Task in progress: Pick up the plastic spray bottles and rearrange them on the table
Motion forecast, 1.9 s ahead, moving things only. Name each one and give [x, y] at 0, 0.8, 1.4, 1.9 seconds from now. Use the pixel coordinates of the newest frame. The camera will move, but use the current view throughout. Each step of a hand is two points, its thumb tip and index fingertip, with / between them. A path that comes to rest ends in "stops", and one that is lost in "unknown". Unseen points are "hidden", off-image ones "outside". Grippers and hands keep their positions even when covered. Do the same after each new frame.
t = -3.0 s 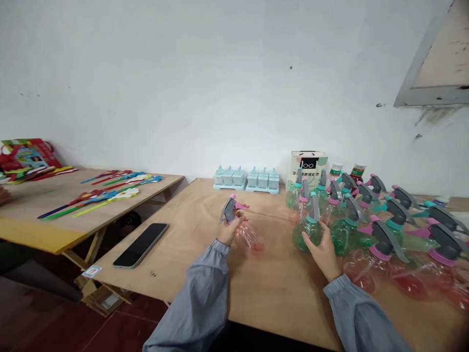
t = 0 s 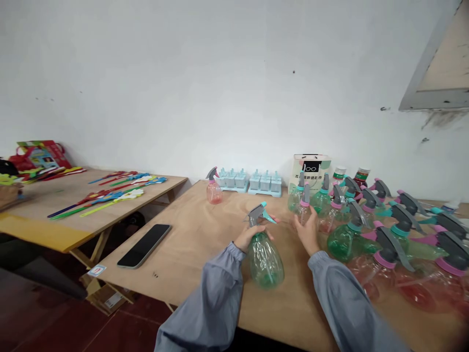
small pink spray bottle: [305, 212] [308, 228] stops
right hand: [296, 214]/[308, 205] [298, 233]/[311, 220] stops

